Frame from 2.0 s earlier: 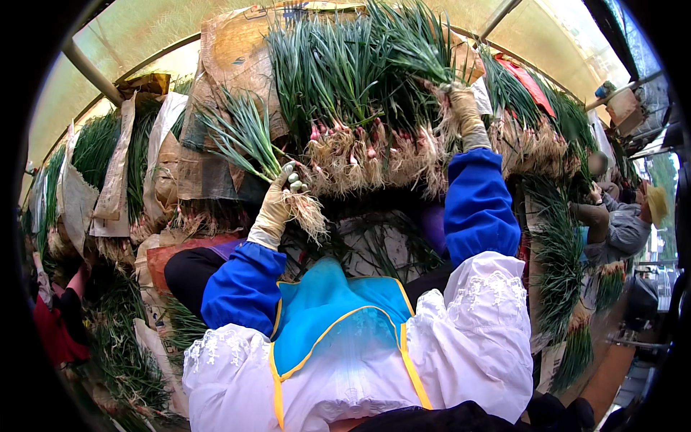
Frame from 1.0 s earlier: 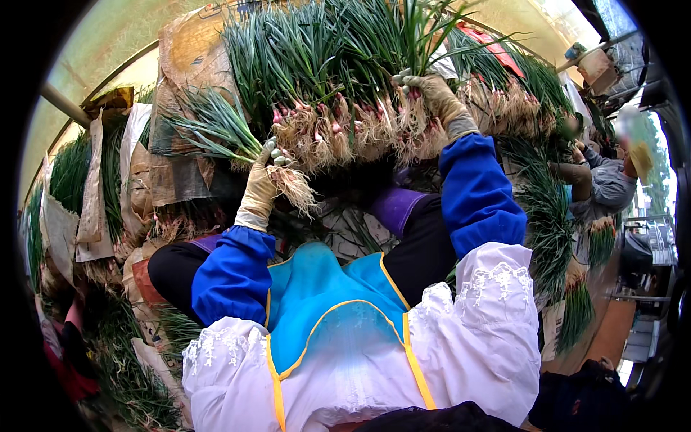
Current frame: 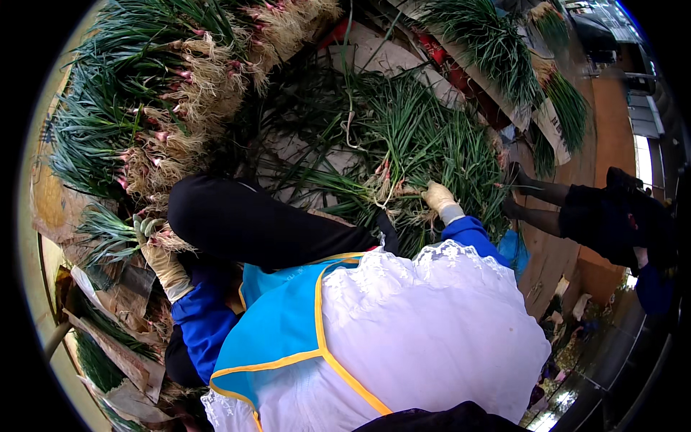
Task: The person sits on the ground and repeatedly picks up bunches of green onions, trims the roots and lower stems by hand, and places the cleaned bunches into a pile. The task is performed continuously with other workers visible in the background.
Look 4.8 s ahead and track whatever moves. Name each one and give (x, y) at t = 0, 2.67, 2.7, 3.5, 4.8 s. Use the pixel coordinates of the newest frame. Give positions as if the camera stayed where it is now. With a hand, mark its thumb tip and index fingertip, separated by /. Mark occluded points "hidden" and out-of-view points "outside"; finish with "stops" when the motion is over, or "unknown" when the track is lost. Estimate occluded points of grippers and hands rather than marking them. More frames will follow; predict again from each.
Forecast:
large bunch of green onions: (130, 235) (71, 266) (73, 252) (136, 148) (138, 163)
left hand: (143, 227)/(141, 217) (80, 248)/(79, 244) (82, 236)/(80, 227) (158, 126)/(160, 125) (157, 151)/(155, 151)
right hand: (419, 190)/(428, 184) (272, 110)/(269, 96) (245, 84)/(242, 69) (182, 131)/(181, 124) (146, 136)/(155, 134)

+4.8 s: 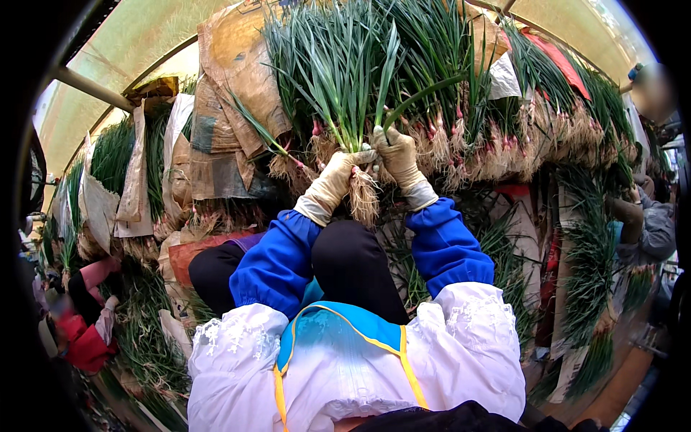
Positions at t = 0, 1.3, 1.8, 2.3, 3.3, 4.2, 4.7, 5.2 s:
large bunch of green onions: (350, 138) (306, 94) (357, 131) (356, 132) (270, 78) (303, 136) (363, 132) (351, 126)
single green onion: hidden hidden hidden hidden (425, 176) (428, 183) (394, 115) hidden
left hand: (371, 153)/(369, 150) (330, 97)/(340, 94) (380, 148)/(378, 155) (382, 152)/(376, 150) (272, 81)/(307, 62) (318, 145)/(325, 137) (386, 154)/(387, 156) (366, 135)/(377, 144)
right hand: (375, 132)/(378, 137) (436, 126)/(447, 121) (389, 122)/(390, 130) (391, 124)/(395, 124) (425, 231)/(432, 221) (408, 201)/(409, 195) (388, 132)/(387, 136) (403, 176)/(414, 172)

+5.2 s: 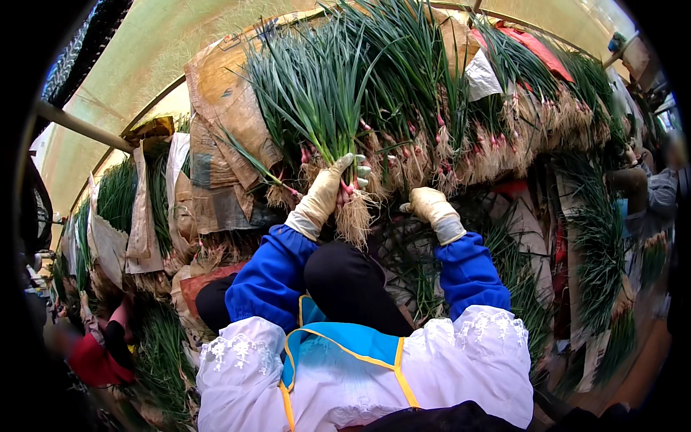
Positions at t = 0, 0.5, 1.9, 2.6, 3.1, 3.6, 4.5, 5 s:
large bunch of green onions: (336, 149) (336, 152) (351, 153) (353, 148) (342, 155) (230, 127) (271, 165) (263, 164)
clump of green onions with pink bulbs: hidden hidden hidden hidden hidden hidden (402, 96) (414, 114)
single thin green onion: hidden hidden hidden hidden (448, 143) (442, 214) hidden hidden
left hand: (351, 156)/(363, 163) (353, 161)/(353, 172) (370, 162)/(373, 169) (369, 160)/(375, 159) (356, 162)/(362, 168) (235, 138)/(248, 132) (276, 170)/(281, 156) (274, 170)/(281, 148)
right hand: (395, 190)/(407, 185) (371, 131)/(375, 127) (397, 137)/(393, 141) (399, 139)/(392, 143) (370, 135)/(372, 139) (443, 237)/(444, 228) (424, 113)/(429, 95) (480, 139)/(487, 118)

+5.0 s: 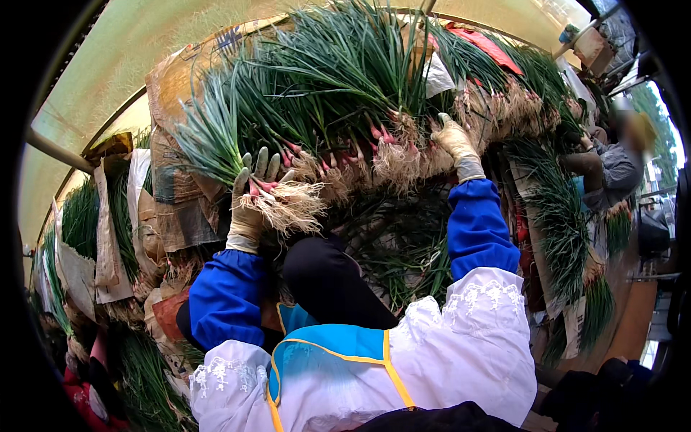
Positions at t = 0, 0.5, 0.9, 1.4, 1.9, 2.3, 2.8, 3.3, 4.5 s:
large bunch of green onions: (232, 171) (242, 159) (246, 157) (282, 161) (304, 179) (289, 198) (283, 207) (283, 206) (279, 200)
single pale-leaved green onion: hidden (366, 80) (393, 65) (341, 104) (324, 165) (310, 171) hidden hidden hidden
left hand: (244, 176)/(249, 154) (272, 175)/(278, 173) (271, 168)/(279, 154) (314, 166)/(317, 168) (332, 193)/(338, 197) (318, 205)/(321, 213) (302, 211)/(305, 210) (298, 214)/(303, 213) (298, 210)/(306, 205)
right hand: (434, 133)/(440, 114) (381, 93)/(388, 91) (397, 86)/(402, 91) (353, 136)/(351, 128) (341, 204)/(341, 183) (327, 183)/(335, 183) (315, 178)/(312, 178) (306, 174)/(308, 171) (305, 173)/(314, 163)

